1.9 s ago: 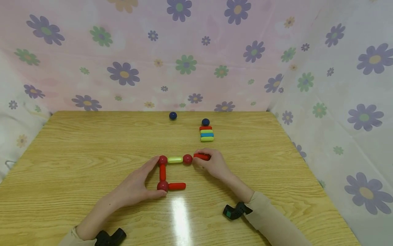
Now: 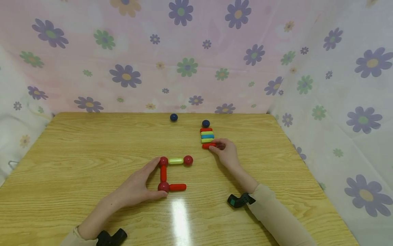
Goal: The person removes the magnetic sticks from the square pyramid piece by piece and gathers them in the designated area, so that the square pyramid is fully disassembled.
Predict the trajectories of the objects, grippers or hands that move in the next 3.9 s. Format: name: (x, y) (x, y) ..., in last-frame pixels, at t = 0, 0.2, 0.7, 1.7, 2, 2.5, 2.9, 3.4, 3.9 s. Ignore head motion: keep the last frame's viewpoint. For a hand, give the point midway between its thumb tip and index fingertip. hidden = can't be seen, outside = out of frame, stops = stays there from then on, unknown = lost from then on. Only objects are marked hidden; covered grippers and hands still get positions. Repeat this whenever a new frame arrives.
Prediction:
right hand: (214, 145) (214, 144) (216, 144) (190, 156) (186, 161) (186, 162) (186, 161) (187, 160) (189, 155)

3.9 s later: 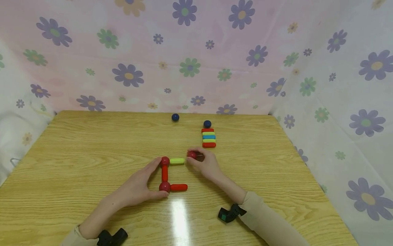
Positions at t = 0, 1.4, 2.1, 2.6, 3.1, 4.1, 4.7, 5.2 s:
red magnetic ball: (192, 156) (184, 120) stops
right hand: (191, 155) (186, 118) (188, 118) (192, 118) (195, 127) (177, 161) (172, 162) (171, 163)

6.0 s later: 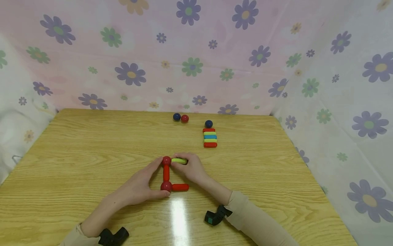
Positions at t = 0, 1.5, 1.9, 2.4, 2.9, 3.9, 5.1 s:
yellow magnetic stick: (179, 161) (205, 155) (213, 152) stops
right hand: (173, 162) (205, 156) (214, 153) (217, 152) (219, 151) (221, 146) (175, 189)

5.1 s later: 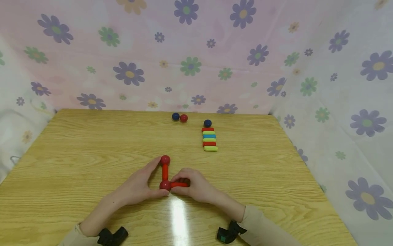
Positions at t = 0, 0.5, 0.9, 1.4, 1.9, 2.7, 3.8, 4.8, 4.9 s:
red magnetic stick: (179, 184) (179, 184) (180, 183) (187, 174) (198, 164) (214, 154) stops
right hand: (174, 189) (173, 188) (174, 188) (183, 175) (198, 165) (216, 153) (219, 153) (187, 156) (178, 157)

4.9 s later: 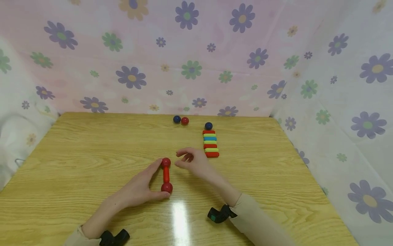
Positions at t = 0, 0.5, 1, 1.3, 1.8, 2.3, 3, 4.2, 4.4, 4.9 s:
red magnetic ball: (166, 163) (166, 162) (170, 163) (177, 162) (185, 164) (186, 167) (186, 170) (188, 170) (189, 167) (188, 146)
red magnetic stick: (166, 175) (166, 175) (168, 177) (172, 175) (173, 170) stops
red magnetic ball: (166, 189) (166, 188) (166, 189) (167, 186) (161, 175) stops
right hand: (179, 159) (168, 163) (169, 163) (176, 163) (184, 164) (185, 169) (184, 173) (186, 172) (186, 168) (190, 146)

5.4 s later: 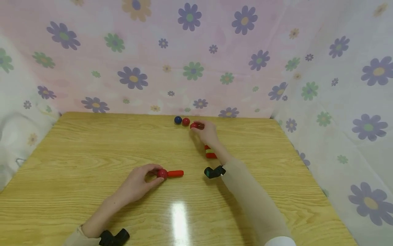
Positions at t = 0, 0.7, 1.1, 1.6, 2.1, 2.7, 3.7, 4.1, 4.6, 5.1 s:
red magnetic ball: (194, 127) (194, 123) (193, 123) (193, 123) (188, 133) stops
red magnetic stick: (176, 174) (176, 174) (175, 173) (176, 174) (175, 174) (176, 174) (176, 174) (176, 175) (182, 170) (208, 161)
right hand: (196, 126) (196, 122) (197, 121) (199, 121) (197, 131) (176, 170) (171, 176) (171, 177) (177, 172) (204, 162)

